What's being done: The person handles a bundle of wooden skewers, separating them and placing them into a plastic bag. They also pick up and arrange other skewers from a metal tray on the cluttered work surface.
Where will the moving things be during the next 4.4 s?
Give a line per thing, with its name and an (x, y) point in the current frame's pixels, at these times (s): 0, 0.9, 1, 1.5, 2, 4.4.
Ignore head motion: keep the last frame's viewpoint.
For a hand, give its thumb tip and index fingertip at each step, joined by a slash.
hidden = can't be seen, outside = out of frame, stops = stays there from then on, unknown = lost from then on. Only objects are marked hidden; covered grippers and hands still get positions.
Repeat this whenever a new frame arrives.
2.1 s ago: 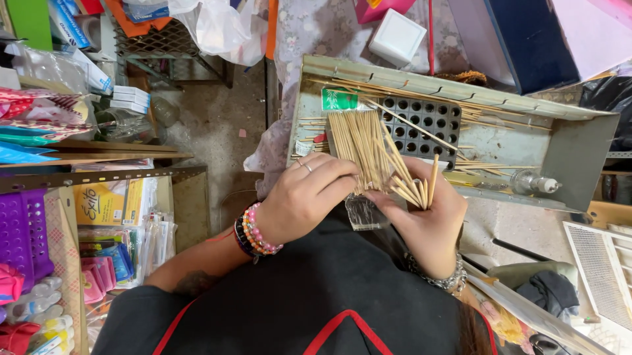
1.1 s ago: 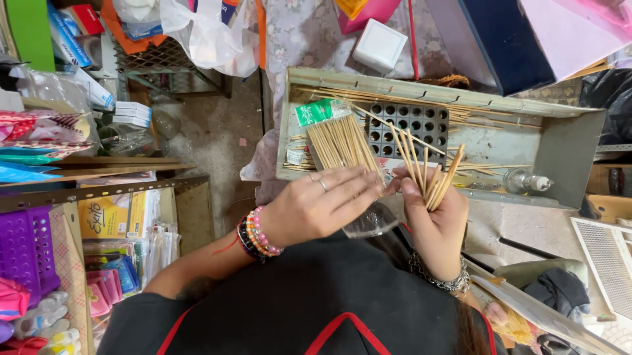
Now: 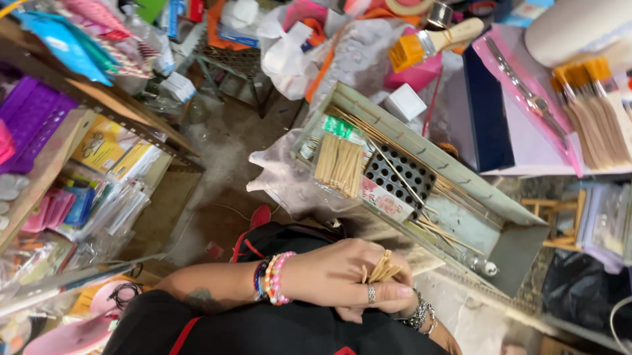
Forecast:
thick bundle of wooden skewers: (379, 271) (321, 194) (288, 167) (321, 190) (330, 211) (340, 144)
left hand: (404, 292)/(403, 293) (314, 202)/(326, 223) (293, 184)/(313, 203) (305, 210)/(288, 226) (303, 235)/(309, 261) (340, 158)/(362, 174)
right hand: (351, 274)/(353, 277) (311, 234)/(319, 199) (291, 236)/(307, 256) (321, 193)/(323, 190) (313, 214)/(320, 193) (335, 228)/(343, 222)

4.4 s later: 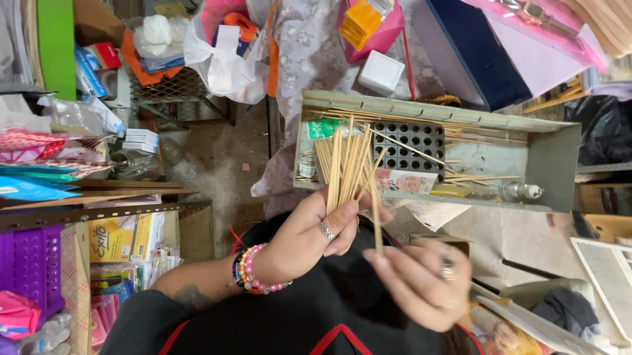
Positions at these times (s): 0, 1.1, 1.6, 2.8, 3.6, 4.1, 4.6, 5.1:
thick bundle of wooden skewers: (345, 182) (364, 199) (364, 204) (361, 236) (312, 233) (324, 234) (346, 259) (364, 191)
single wooden skewer: hidden hidden hidden (378, 268) (400, 253) (387, 240) (379, 231) (430, 270)
left hand: (354, 203)/(381, 199) (365, 220)/(375, 234) (369, 227)/(373, 239) (359, 260)/(360, 274) (322, 249)/(321, 273) (334, 249)/(327, 273) (345, 274)/(334, 290) (360, 210)/(350, 195)
right hand: (379, 259)/(386, 255) (444, 283)/(464, 283) (372, 320)/(379, 259) (395, 251)/(397, 236) (378, 224)/(385, 226) (396, 282)/(405, 238) (364, 256)/(366, 258) (402, 245)/(401, 240)

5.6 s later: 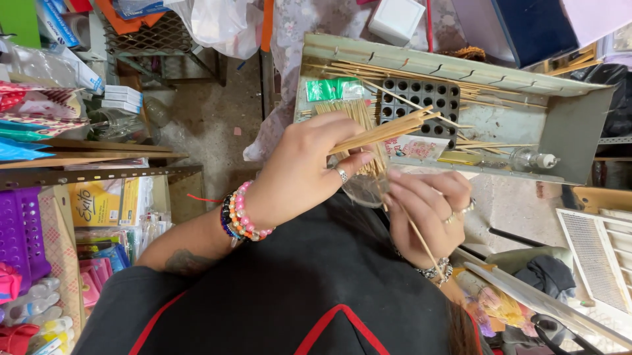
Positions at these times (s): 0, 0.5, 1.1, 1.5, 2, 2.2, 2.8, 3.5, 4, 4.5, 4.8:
thick bundle of wooden skewers: (375, 135) (369, 140) (366, 143) (362, 140) (388, 195) (382, 185) (376, 187) (374, 187) (359, 149) (350, 153) (349, 153)
single wooden skewer: hidden hidden hidden hidden hidden hidden hidden (392, 200) (456, 223) (401, 234) hidden
left hand: (371, 153)/(362, 146) (363, 163)/(354, 158) (360, 162)/(357, 159) (359, 159)/(359, 156) (384, 216)/(379, 238) (374, 206)/(385, 226) (373, 205)/(382, 227) (367, 199)/(369, 226) (358, 172)/(356, 159) (343, 160)/(345, 161) (347, 162)/(341, 166)
right hand: (387, 196)/(395, 190) (349, 234)/(374, 182) (369, 192)/(373, 187) (361, 197)/(371, 176) (408, 193)/(445, 187) (410, 182)/(454, 167) (406, 185)/(413, 184) (398, 190)/(394, 200) (405, 200)/(410, 201) (369, 199)/(374, 204) (354, 196)/(367, 182)

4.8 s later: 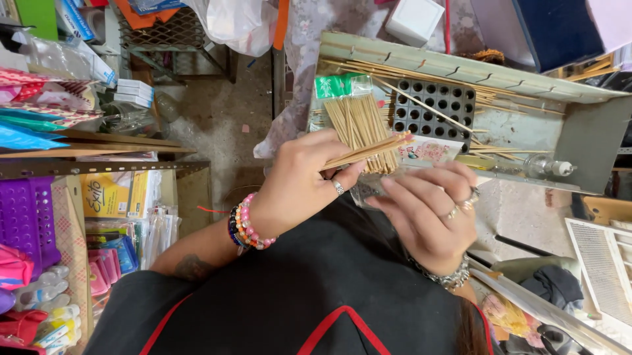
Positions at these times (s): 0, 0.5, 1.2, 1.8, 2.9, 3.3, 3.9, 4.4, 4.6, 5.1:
thick bundle of wooden skewers: (363, 153) (372, 143) (386, 171) (394, 181) (398, 185) (395, 188) (374, 153) (369, 172) stops
small bunch of wooden skewers: hidden hidden hidden hidden hidden hidden (439, 221) (401, 198) (386, 185) hidden
left hand: (361, 162)/(355, 165) (362, 169)/(365, 192) (382, 191)/(365, 217) (385, 197)/(385, 219) (380, 198)/(350, 238) (390, 198)/(370, 230) (366, 175)/(374, 151) (348, 160)/(359, 158) (355, 163)/(366, 162) (355, 168)/(360, 171)
right hand: (367, 196)/(381, 182) (407, 198)/(403, 199) (389, 192)/(389, 202) (415, 190)/(425, 155) (392, 185)/(393, 187) (407, 190)/(410, 187) (451, 254)/(465, 245) (421, 232)/(418, 227) (394, 228)/(394, 213) (389, 213)/(392, 195)

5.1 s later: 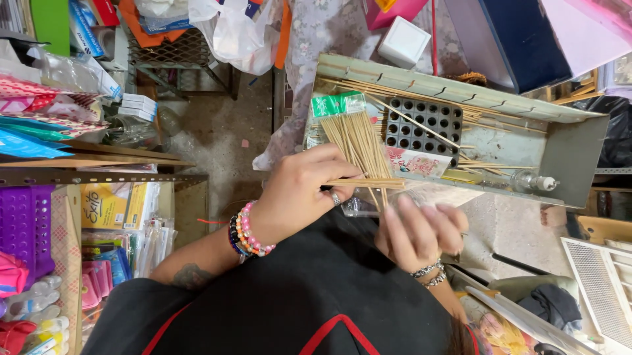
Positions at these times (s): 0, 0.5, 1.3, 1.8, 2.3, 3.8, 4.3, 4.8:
plastic bag of skewers with green label: (354, 143) (352, 143) (352, 141) (352, 141) (351, 140) (355, 137) (355, 137) (354, 130)
thick bundle of wooden skewers: (360, 182) (359, 180) (379, 180) (379, 186) (370, 164) hidden hidden hidden
single wooden skewer: hidden hidden hidden (400, 193) (447, 235) hidden hidden hidden
single wooden skewer: hidden hidden hidden hidden hidden (405, 216) (371, 201) hidden
left hand: (351, 179)/(356, 182) (349, 182)/(352, 185) (362, 186)/(365, 214) (360, 192)/(354, 219) (354, 181)/(350, 178) (354, 175)/(351, 180) (356, 165)/(351, 174) (339, 188)/(373, 152)
right hand: (383, 223)/(386, 205) (366, 227)/(367, 214) (428, 206)/(432, 202) (401, 193)/(392, 199) (407, 210)/(405, 206) (451, 265)/(459, 276) (381, 256)/(386, 252) (365, 209)/(373, 199)

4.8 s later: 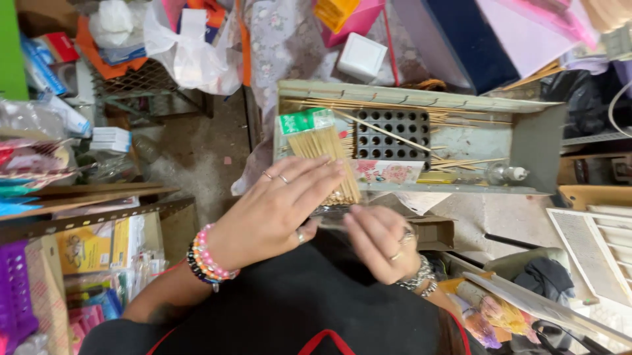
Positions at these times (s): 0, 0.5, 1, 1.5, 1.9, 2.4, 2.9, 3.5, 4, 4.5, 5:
plastic bag of skewers with green label: (320, 156) (321, 156) (325, 172) stops
thin bunch of wooden skewers: (457, 163) (457, 163) (434, 160) (433, 158) (439, 158) (447, 158) (521, 98) (515, 121) (492, 115) (456, 111) (448, 112)
left hand: (315, 214)/(342, 175) (322, 201)/(339, 194) (301, 272)/(294, 220) (297, 269)/(297, 246) (306, 273)/(307, 254) (352, 264)/(337, 249) (377, 201)/(369, 191) (368, 163)/(370, 148) (454, 133)/(461, 125) (443, 132)/(435, 124) (431, 134)/(423, 127)
right hand: (344, 230)/(350, 220) (487, 168)/(484, 158) (447, 173)/(450, 165) (429, 175)/(441, 164) (437, 172)/(450, 163) (505, 149)/(476, 157) (508, 133)/(500, 124) (451, 133)/(454, 131) (439, 134)/(441, 148) (409, 138)/(414, 146) (404, 136)/(412, 150)

